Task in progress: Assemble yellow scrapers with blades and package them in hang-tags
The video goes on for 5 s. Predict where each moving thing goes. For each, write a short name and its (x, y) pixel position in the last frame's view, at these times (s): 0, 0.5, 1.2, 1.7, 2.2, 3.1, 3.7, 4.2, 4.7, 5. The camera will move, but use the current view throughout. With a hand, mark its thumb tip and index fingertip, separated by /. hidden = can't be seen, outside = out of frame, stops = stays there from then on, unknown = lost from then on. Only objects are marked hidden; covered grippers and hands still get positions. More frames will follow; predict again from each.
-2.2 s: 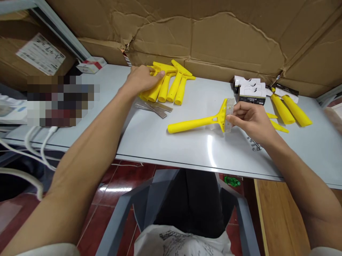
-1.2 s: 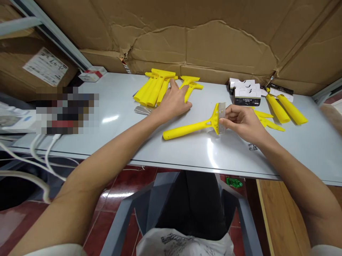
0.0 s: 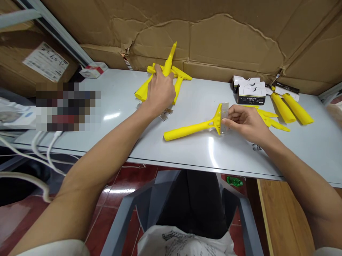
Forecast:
yellow scraper handle: (193, 129) (193, 129) (206, 118) (173, 106) (187, 131) (185, 131) (184, 133) (184, 134) (183, 124) (184, 125)
metal scraper blade: (224, 118) (224, 117) (223, 114) (198, 87) (213, 129) (213, 127) (209, 140) (208, 140) (209, 118) (208, 120)
yellow scraper handle: (167, 70) (167, 75) (173, 87) stops
green and yellow screwdriver: hidden hidden hidden (242, 118) (242, 118) (254, 100) (192, 92) (185, 92) stops
left hand: (180, 81)/(175, 76) (181, 81)/(174, 83) (227, 118)/(219, 111) (205, 82)/(196, 92) (218, 128)/(209, 131) (212, 127)/(204, 127) (208, 143)/(204, 140) (207, 143)/(202, 139) (208, 119)/(200, 120) (209, 122)/(201, 121)
right hand: (216, 124)/(228, 122) (216, 124)/(227, 122) (214, 120)/(223, 120) (224, 107)/(226, 116) (264, 106)/(262, 106) (252, 98)/(256, 73) (190, 90)/(190, 84) (175, 82)/(183, 84) (253, 110)/(255, 104) (250, 111)/(246, 107)

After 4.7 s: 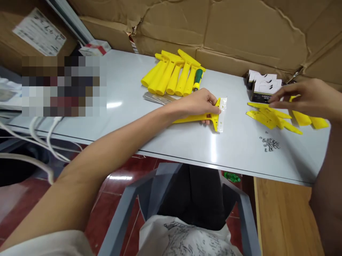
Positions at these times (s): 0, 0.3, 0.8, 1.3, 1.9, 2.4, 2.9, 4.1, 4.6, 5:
yellow blade clamp plate: hidden (264, 108) (266, 96) (248, 101) (252, 101) (250, 103) (238, 113) (224, 114) (222, 116) (221, 116)
left hand: (221, 115)/(213, 115) (221, 118)/(213, 117) (222, 117)/(216, 116) (221, 117)/(219, 118) (220, 116)/(218, 119) (222, 116)/(219, 119) (221, 116)/(220, 119) (217, 121)/(222, 118) (213, 126)/(220, 119) (212, 127)/(219, 118)
right hand: (266, 109)/(269, 103) (262, 110)/(258, 105) (264, 99)/(260, 84) (251, 102)/(256, 100) (253, 101)/(256, 98) (257, 101)/(255, 101) (237, 119)/(240, 95) (224, 118)/(230, 110) (220, 119)/(228, 111) (219, 117)/(227, 112)

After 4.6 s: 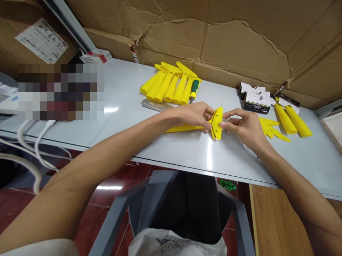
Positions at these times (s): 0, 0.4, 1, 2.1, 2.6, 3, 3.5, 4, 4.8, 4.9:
yellow scraper handle: (189, 128) (188, 128) (191, 128) (200, 125) (201, 127) (199, 129) (197, 128) (195, 127) (213, 130) (212, 128)
metal scraper blade: (218, 123) (219, 125) (221, 127) (231, 116) (232, 115) (228, 120) (226, 120) (225, 121) (239, 132) (240, 131)
yellow blade clamp plate: (217, 124) (216, 124) (217, 124) (225, 115) (227, 115) (223, 120) (221, 119) (220, 120) (234, 131) (234, 129)
left hand: (209, 133)/(215, 127) (207, 134)/(214, 126) (218, 130)/(216, 129) (227, 122)/(223, 115) (233, 125)/(222, 121) (225, 128)/(221, 125) (221, 128)/(219, 123) (218, 127)/(218, 124) (231, 137)/(226, 121) (232, 135)/(226, 121)
right hand: (216, 127)/(222, 120) (215, 125)/(222, 120) (214, 125)/(226, 121) (228, 118)/(230, 119) (226, 130)/(229, 134) (271, 142)/(269, 140) (259, 156)/(258, 143) (257, 141)/(254, 140) (236, 125)/(235, 119) (237, 125)/(235, 119)

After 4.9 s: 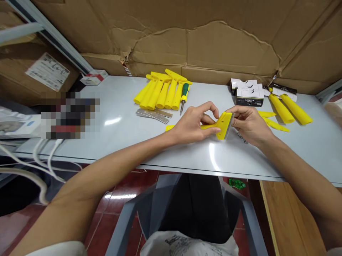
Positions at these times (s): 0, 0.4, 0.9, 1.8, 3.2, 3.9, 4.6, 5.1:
yellow scraper handle: (202, 127) (203, 130) (203, 130) (200, 127) (201, 126) (201, 126) (202, 137) (202, 137)
metal scraper blade: (229, 127) (228, 130) (227, 130) (225, 126) (219, 122) (218, 123) (223, 136) (222, 136)
yellow blade clamp plate: (223, 126) (223, 129) (223, 129) (221, 125) (214, 122) (214, 123) (217, 134) (217, 133)
left hand: (222, 132)/(215, 119) (220, 134)/(218, 123) (219, 134)/(219, 123) (218, 131)/(214, 120) (215, 124)/(213, 119) (215, 124)/(213, 119) (217, 133)/(218, 127) (217, 133)/(218, 128)
right hand: (223, 121)/(224, 116) (221, 122)/(221, 119) (215, 124)/(223, 124) (231, 102)/(225, 122) (235, 112)/(240, 114) (234, 126)/(239, 125) (222, 123)/(217, 126) (220, 125)/(217, 125)

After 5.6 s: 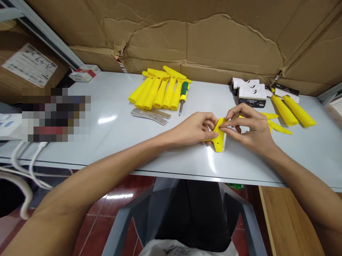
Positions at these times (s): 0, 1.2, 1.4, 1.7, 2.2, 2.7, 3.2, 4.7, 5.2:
yellow scraper handle: (205, 139) (205, 138) (203, 138) (171, 134) (176, 128) (177, 127) (179, 123) stops
metal scraper blade: (224, 138) (227, 136) (227, 137) (230, 128) (227, 131) (224, 133) stops
green and yellow screwdriver: (183, 95) (183, 95) (183, 95) (183, 95) (183, 95) (187, 95) (252, 78) (240, 102) (239, 105)
yellow blade clamp plate: (219, 135) (221, 134) (221, 135) (225, 127) (224, 132) hidden hidden hidden hidden
left hand: (220, 136)/(220, 130) (221, 132)/(219, 130) (228, 132)/(219, 137) (226, 129)/(218, 131) (217, 131)/(214, 130) (216, 134)/(213, 133) (215, 134)/(211, 133) (217, 134)/(211, 133) (218, 136)/(210, 133)
right hand: (223, 127)/(220, 129) (219, 130)/(220, 119) (221, 130)/(221, 120) (246, 108)/(231, 111) (185, 101)/(190, 88) (183, 99)/(183, 88) (246, 79)/(247, 56) (223, 118)/(239, 72) (246, 99)/(251, 78)

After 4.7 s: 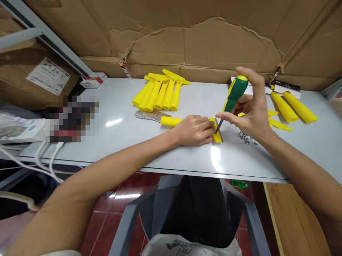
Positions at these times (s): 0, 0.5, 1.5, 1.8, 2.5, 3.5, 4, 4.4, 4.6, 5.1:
green and yellow screwdriver: (232, 100) (226, 103) (221, 104) (226, 104) (233, 106) (235, 111) (233, 111) (231, 112) (224, 112) (222, 112)
right hand: (218, 116)/(233, 72) (237, 97)/(242, 77) (242, 93)/(249, 81) (245, 92)/(251, 83) (246, 93)/(254, 77) (244, 107)/(248, 77) unknown

